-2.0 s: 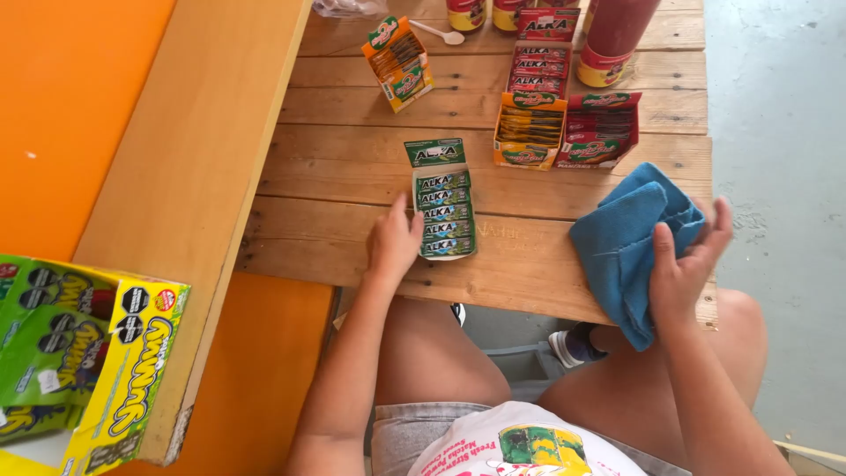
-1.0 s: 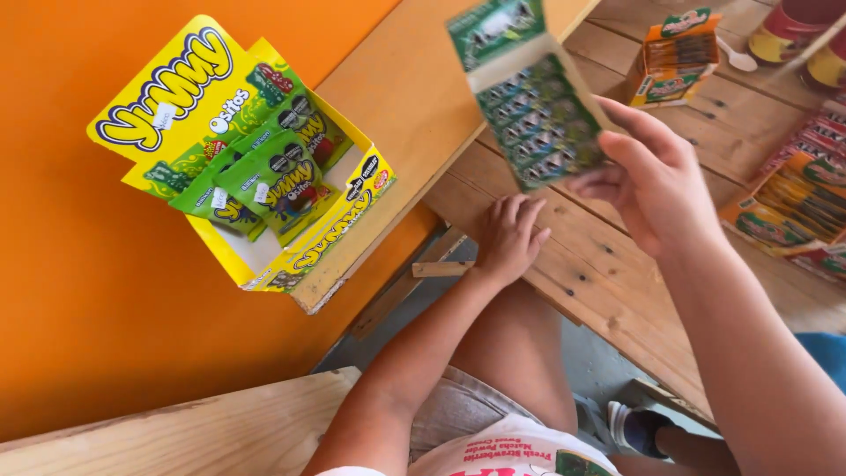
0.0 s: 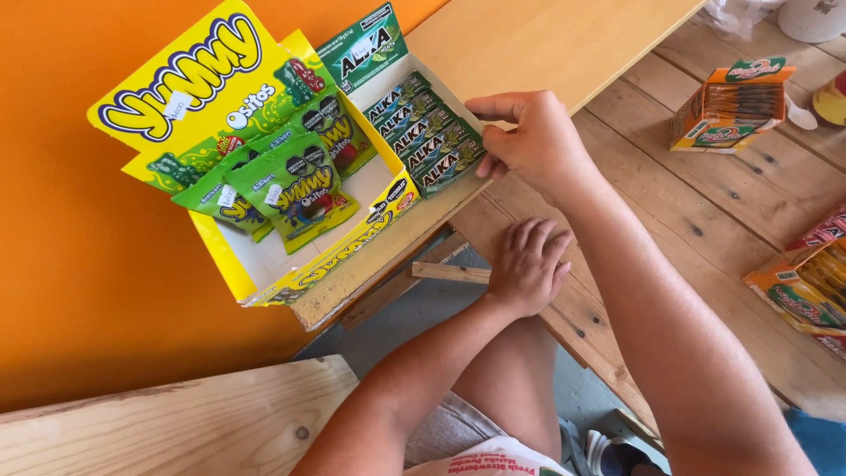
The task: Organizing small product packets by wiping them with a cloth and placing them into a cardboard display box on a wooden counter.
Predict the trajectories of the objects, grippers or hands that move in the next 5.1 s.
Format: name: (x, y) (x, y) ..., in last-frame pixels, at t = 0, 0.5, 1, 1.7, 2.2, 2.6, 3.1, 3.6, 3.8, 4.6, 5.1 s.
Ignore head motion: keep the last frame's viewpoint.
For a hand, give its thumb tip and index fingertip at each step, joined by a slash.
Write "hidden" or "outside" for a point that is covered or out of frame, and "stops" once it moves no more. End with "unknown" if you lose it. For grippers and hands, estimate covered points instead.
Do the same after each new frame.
red Alka display box: (822, 231) (822, 231) (822, 231) outside (717, 254) (694, 322) (691, 304) (704, 294) (716, 276) (786, 313) (662, 299)
blue cloth: (820, 440) (820, 440) outside outside outside outside outside outside outside outside outside
left hand: (568, 264)/(568, 234) (566, 263)/(571, 235) (789, 209)/(767, 204) outside (698, 248)/(725, 208) (681, 319)/(692, 281) (665, 301)/(684, 270) (689, 313)/(690, 268) (668, 311)/(683, 256) (669, 301)/(676, 287) (658, 275)/(715, 282)
right hand: (492, 135)/(467, 111) (683, 272)/(689, 234) outside outside outside outside (775, 411)/(763, 386) (761, 353)/(709, 312) (716, 329)/(762, 302) outside/(838, 371) (753, 441)/(838, 424)

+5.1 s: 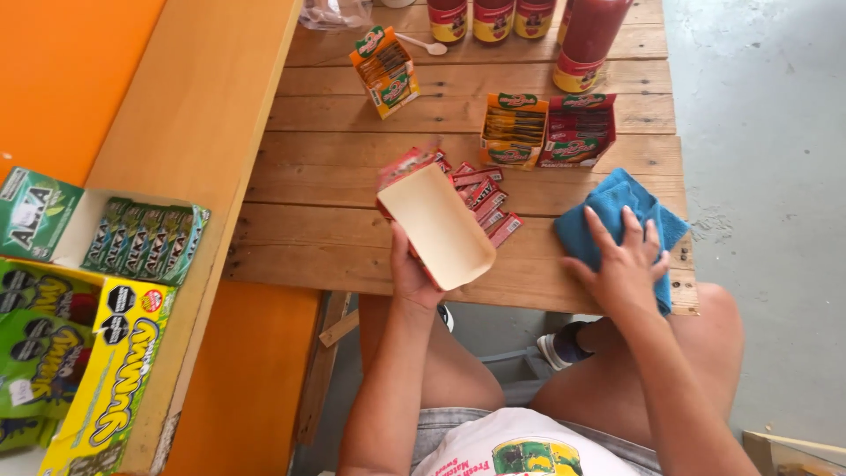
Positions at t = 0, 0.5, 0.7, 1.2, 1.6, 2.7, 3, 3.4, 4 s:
red Alka display box: (435, 222) (503, 234) (459, 265) (502, 262) (447, 253) (468, 296) (456, 287) (561, 248) (594, 227)
blue cloth: (621, 235) (523, 227) (495, 276) (507, 355) (578, 253) (560, 226) (509, 294) (661, 202) (694, 208)
left hand: (392, 212)/(436, 187) (480, 245)/(518, 241) (441, 232)/(482, 213) (477, 267)/(459, 190) (422, 236)/(410, 206) (465, 266)/(479, 239) (439, 257)/(445, 235) (515, 230)/(527, 188) (473, 215)/(484, 190)
right hand: (568, 263)/(589, 212) (515, 241)/(500, 203) (493, 300)/(462, 295) (498, 323)/(471, 302) (593, 262)/(589, 235) (564, 261)/(557, 249) (528, 315)/(511, 278) (657, 215)/(669, 206) (687, 225)/(727, 207)

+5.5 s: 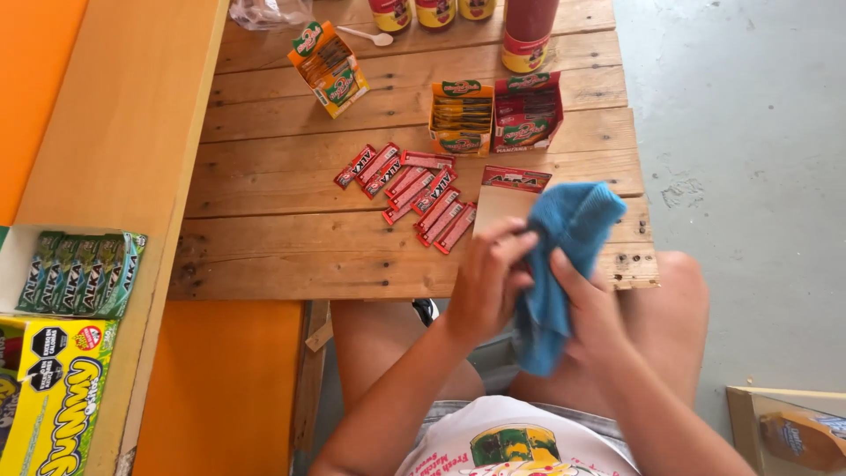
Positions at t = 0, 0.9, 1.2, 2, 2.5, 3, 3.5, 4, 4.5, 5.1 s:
blue cloth: (564, 262) (593, 174) (595, 175) (597, 170) (598, 173) (595, 171) (615, 183) (499, 247) (499, 283) (634, 149)
red Alka packet: hidden (530, 225) (525, 216) (508, 193) (505, 185) stops
red Alka packet: (456, 227) (456, 227) (456, 227) (456, 227) (452, 220) (448, 212) (445, 230) (442, 240) (438, 255) (497, 212)
left hand: (528, 282)/(533, 234) (529, 226)/(534, 220) (519, 208)/(530, 196) (517, 222)/(523, 206) (502, 213)/(506, 209) (449, 224)/(444, 213) (441, 228)/(439, 205) (498, 296)/(515, 267) (469, 269)/(473, 219) (493, 195)/(488, 164)
right hand: (547, 251)/(541, 248) (582, 195)/(603, 155) (582, 199)/(594, 168) (547, 215)/(553, 190) (548, 214)/(562, 217) (551, 205)/(559, 198) (635, 192)/(648, 166) (515, 302)/(513, 259) (504, 343)/(495, 310) (639, 162)/(659, 135)

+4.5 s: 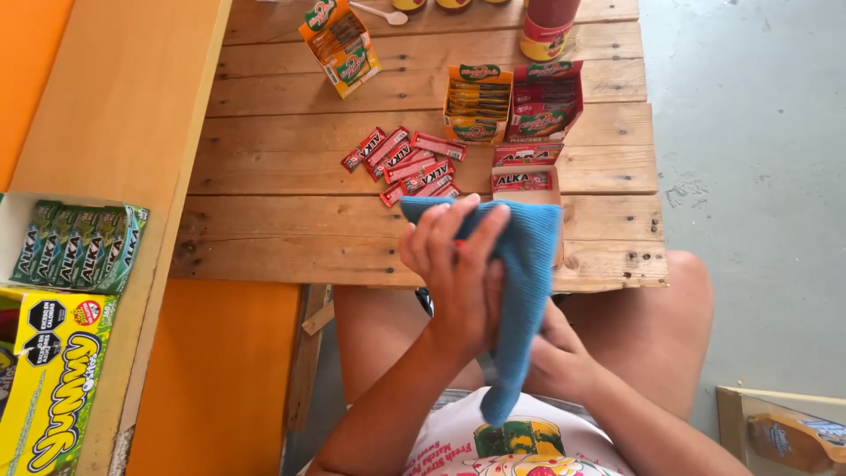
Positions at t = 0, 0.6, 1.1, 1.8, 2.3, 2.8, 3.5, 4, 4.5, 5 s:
blue cloth: (513, 278) (657, 148) (618, 163) (622, 162) (617, 164) (620, 163) (492, 217) (527, 263) (497, 258) (725, 155)
red Alka packet: (463, 246) (514, 205) (518, 216) (522, 200) (516, 193) stops
red Alka packet: (428, 177) (428, 177) (428, 177) (428, 177) (428, 177) (437, 170) (465, 221) (508, 300) (489, 242) (476, 203)
left hand: (494, 262)/(500, 211) (511, 188)/(508, 156) (523, 220)/(532, 206) (522, 200)/(530, 198) (521, 193)/(531, 182) (432, 186)/(431, 160) (482, 261)/(491, 235) (469, 248)/(493, 247) (544, 286)/(562, 255) (478, 195)/(465, 158)
right hand: (516, 338)/(508, 305) (661, 162)/(684, 135) (630, 169)/(644, 143) (629, 162)/(644, 141) (628, 166)/(639, 147) (630, 165)/(641, 147) (514, 281)/(504, 233) (543, 287)/(528, 262) (555, 295)/(519, 285) (719, 192)/(727, 164)

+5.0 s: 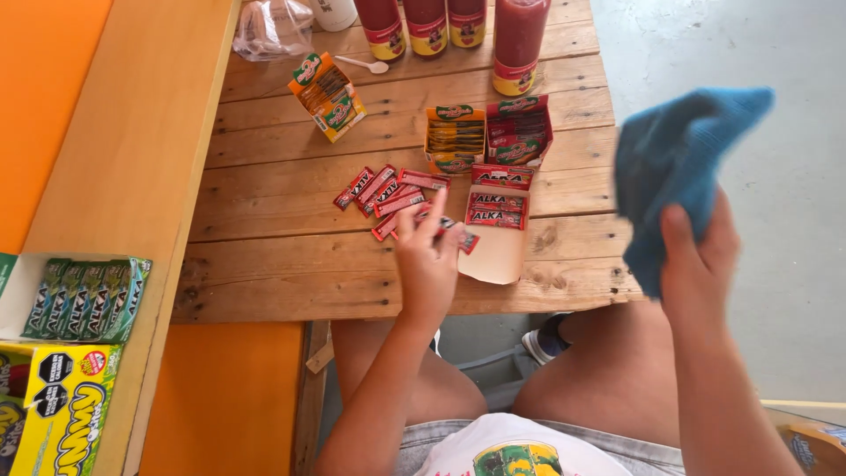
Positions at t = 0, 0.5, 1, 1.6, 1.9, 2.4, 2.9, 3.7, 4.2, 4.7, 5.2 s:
blue cloth: (677, 172) (606, 172) (596, 163) (597, 160) (597, 162) (598, 163) (473, 230) (448, 278) (472, 334) (603, 189) (595, 192)
red Alka packet: (452, 233) (504, 240) (503, 235) (494, 237) stops
red Alka packet: (423, 235) (423, 235) (423, 235) (428, 229) (430, 225) hidden hidden (450, 271) (404, 299) (492, 247) (487, 260)
left hand: (457, 224)/(442, 191) (498, 258)/(505, 227) (491, 251)/(493, 237) (442, 211)/(449, 204) (432, 236)/(431, 219) (424, 232)/(428, 220) (471, 271)/(481, 241) (478, 291)/(479, 245) (417, 289)/(398, 251) (500, 248)/(488, 218) (477, 265)/(488, 259)
right hand: (675, 207)/(682, 179) (597, 189)/(612, 160) (580, 187)/(588, 146) (583, 187)/(593, 150) (582, 187)/(593, 150) (587, 186)/(598, 149) (473, 306)/(471, 235) (523, 300)/(473, 283) (481, 332)/(480, 309) (612, 191)/(630, 170) (605, 193)/(623, 171)

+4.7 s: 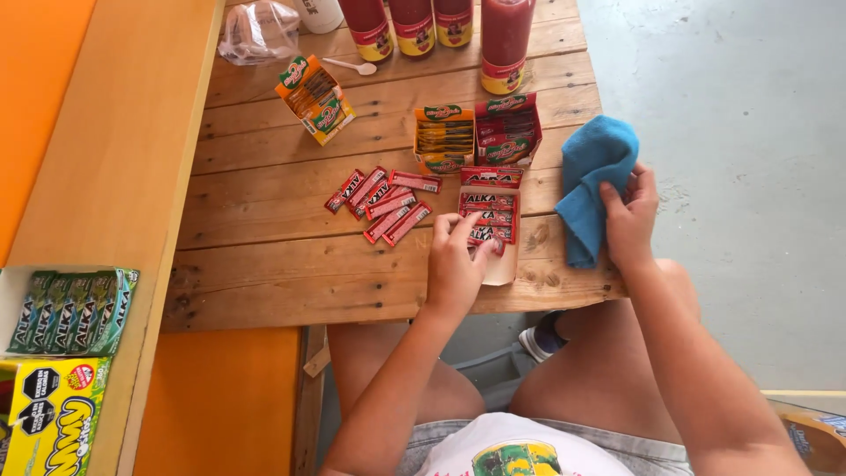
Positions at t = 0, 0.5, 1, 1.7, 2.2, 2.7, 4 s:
blue cloth: (595, 182) (586, 186) (586, 185) (585, 185) (586, 186) (587, 185) (609, 211)
red Alka packet: (407, 223) (407, 223) (407, 223) (407, 223) (421, 219) (419, 226) (448, 345)
left hand: (492, 244)/(480, 215) (470, 262)/(481, 255) (474, 245)/(492, 235) (479, 245)/(487, 227) (425, 223)/(429, 209) (422, 222)/(427, 219) (398, 202)/(395, 192)
right hand: (603, 184)/(621, 163) (597, 186)/(614, 163) (596, 185)/(613, 164) (597, 187)/(612, 166) (594, 186)/(611, 166) (595, 183)/(612, 167) (624, 219)/(641, 212)

